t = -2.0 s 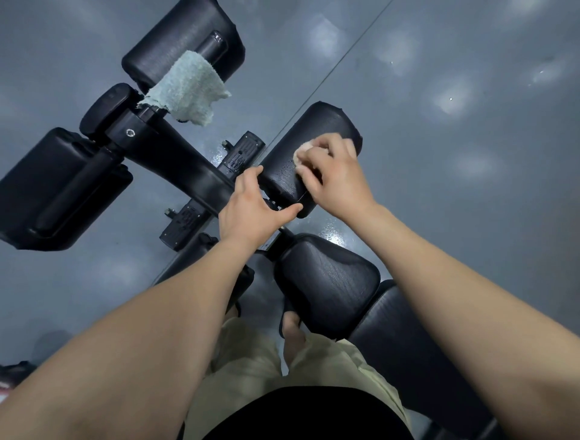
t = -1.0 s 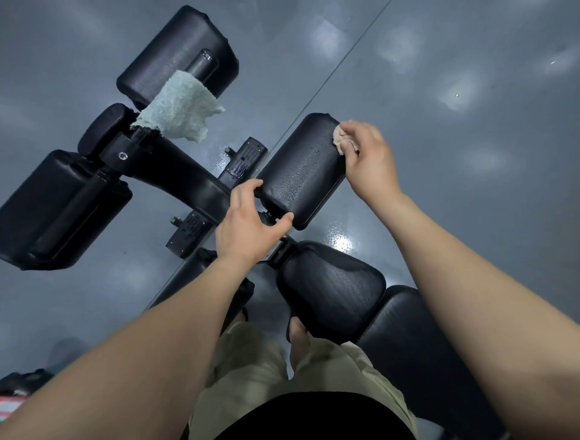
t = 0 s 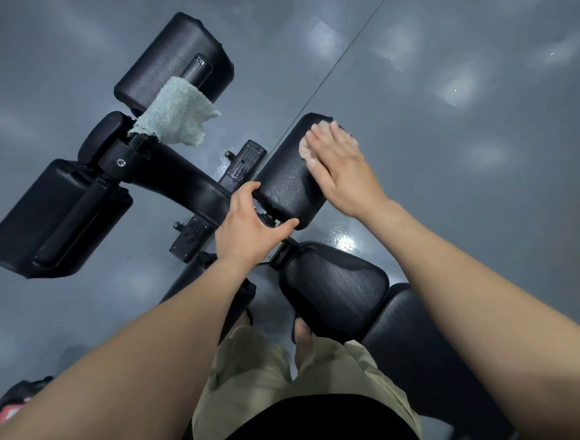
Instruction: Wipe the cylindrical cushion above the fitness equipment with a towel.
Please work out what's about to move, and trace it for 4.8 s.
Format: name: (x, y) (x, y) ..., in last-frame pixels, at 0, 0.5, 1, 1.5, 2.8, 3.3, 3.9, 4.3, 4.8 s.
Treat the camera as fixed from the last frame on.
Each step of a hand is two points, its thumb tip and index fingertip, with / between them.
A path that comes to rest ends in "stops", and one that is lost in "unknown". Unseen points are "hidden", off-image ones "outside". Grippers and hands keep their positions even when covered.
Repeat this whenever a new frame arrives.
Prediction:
small beige cloth: (319, 145) (316, 143) (303, 188) (294, 208) (297, 190) (289, 216) (305, 173) (288, 187) (282, 208)
left hand: (299, 219)/(259, 183) (298, 219)/(259, 183) (293, 218)/(257, 184) (251, 210)/(259, 186) stops
right hand: (312, 160)/(310, 135) (323, 148)/(315, 130) (309, 205)/(296, 183) (301, 226)/(286, 206) (283, 205)/(278, 189) (301, 231)/(288, 215) (305, 180)/(305, 159) (299, 194)/(294, 176) (299, 215)/(287, 199)

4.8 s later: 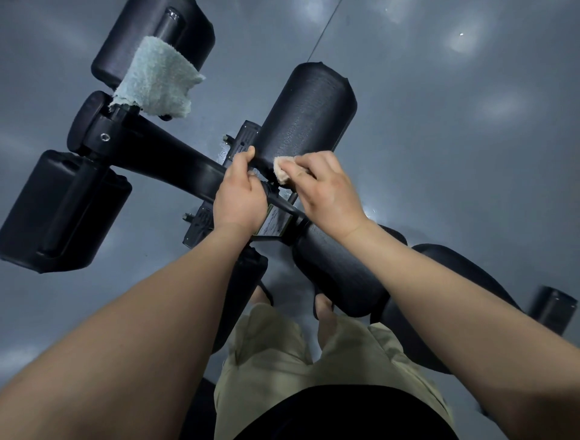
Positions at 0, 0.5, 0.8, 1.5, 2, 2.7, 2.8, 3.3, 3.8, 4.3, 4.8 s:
small beige cloth: (283, 169) (311, 141) (302, 172) (306, 197) (319, 152) (354, 93) (353, 81) (333, 94) (312, 107) (328, 74) (328, 111)
right hand: (302, 175)/(287, 159) (317, 150)/(318, 132) (314, 189)/(306, 166) (307, 211)/(309, 203) (326, 163)/(323, 153) (364, 112)/(357, 104) (362, 98)/(353, 87) (345, 112)/(331, 92) (313, 125)/(310, 121) (341, 78)/(332, 57) (339, 119)/(324, 105)

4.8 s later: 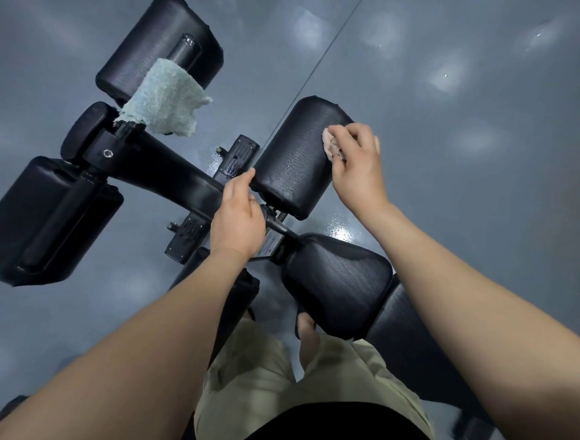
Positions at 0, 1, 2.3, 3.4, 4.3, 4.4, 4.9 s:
small beige cloth: (332, 143) (333, 126) (343, 124) (328, 125) (328, 137) (320, 151) (319, 157)
left hand: (247, 197)/(252, 170) (252, 195)/(251, 171) (277, 201)/(262, 173) (277, 199)/(261, 178) stops
right hand: (342, 152)/(328, 137) (341, 136)/(333, 120) (352, 129)/(340, 119) (332, 135)/(325, 128) (324, 156)/(316, 128) (319, 169)/(312, 142) (334, 133)/(321, 136)

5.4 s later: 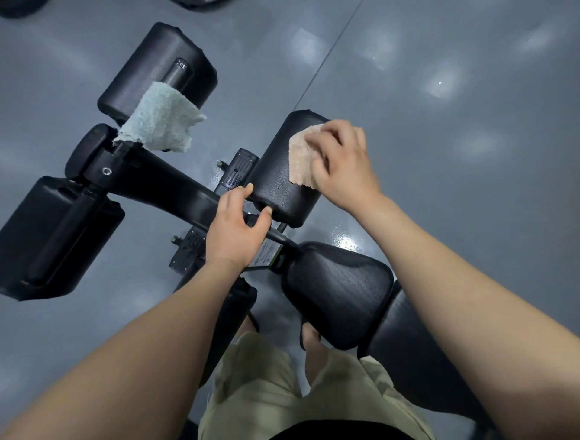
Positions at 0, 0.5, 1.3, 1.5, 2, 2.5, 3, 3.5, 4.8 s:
small beige cloth: (307, 156) (304, 132) (287, 194) (291, 203) (299, 172) (317, 133) (328, 144) (319, 133) (308, 141)
left hand: (266, 207)/(251, 187) (265, 208)/(251, 187) (253, 208)/(253, 186) stops
right hand: (319, 153)/(310, 141) (297, 142)/(294, 124) (281, 209)/(272, 190) (298, 222)/(282, 199) (294, 183)/(288, 158) (310, 140)/(311, 115) (329, 149)/(338, 123) (305, 148)/(306, 124) (299, 153)/(298, 129)

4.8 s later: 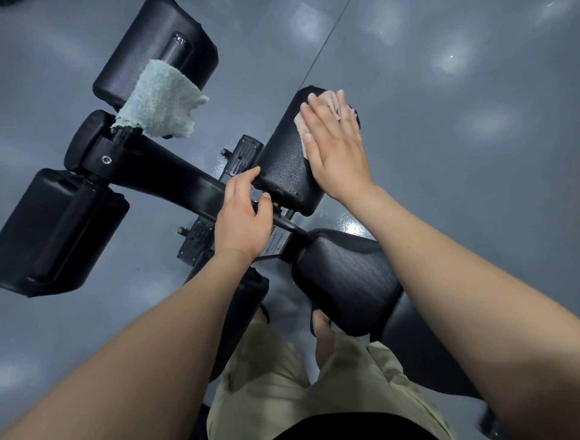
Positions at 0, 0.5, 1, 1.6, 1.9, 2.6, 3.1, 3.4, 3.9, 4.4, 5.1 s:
small beige cloth: (320, 120) (302, 175) (295, 169) (302, 167) (283, 153) (303, 147) (305, 124) (305, 113) (316, 95) (344, 108) (318, 105)
left hand: (264, 195)/(259, 169) (264, 194)/(258, 170) (251, 200)/(259, 172) stops
right hand: (310, 133)/(308, 108) (296, 192)/(294, 162) (283, 183)/(283, 154) (293, 181)/(291, 152) (270, 168)/(266, 148) (299, 162)/(290, 135) (302, 130)/(297, 108) (307, 118)/(300, 99) (321, 90)/(319, 79) (347, 111)/(353, 90) (314, 116)/(311, 94)

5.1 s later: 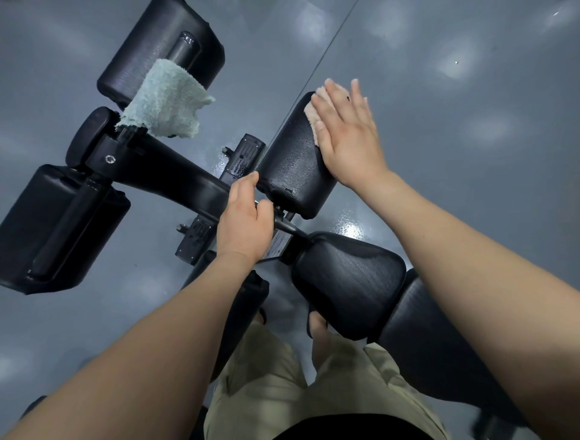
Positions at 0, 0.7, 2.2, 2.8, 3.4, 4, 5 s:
small beige cloth: (325, 110) (295, 174) (308, 182) (342, 104) (318, 157) (310, 196) (319, 102)
right hand: (321, 121)/(318, 99) (292, 188)/(286, 162) (313, 199)/(302, 174) (351, 122)/(346, 96) (315, 184)/(303, 156) (316, 219)/(300, 192) (335, 111)/(321, 95)

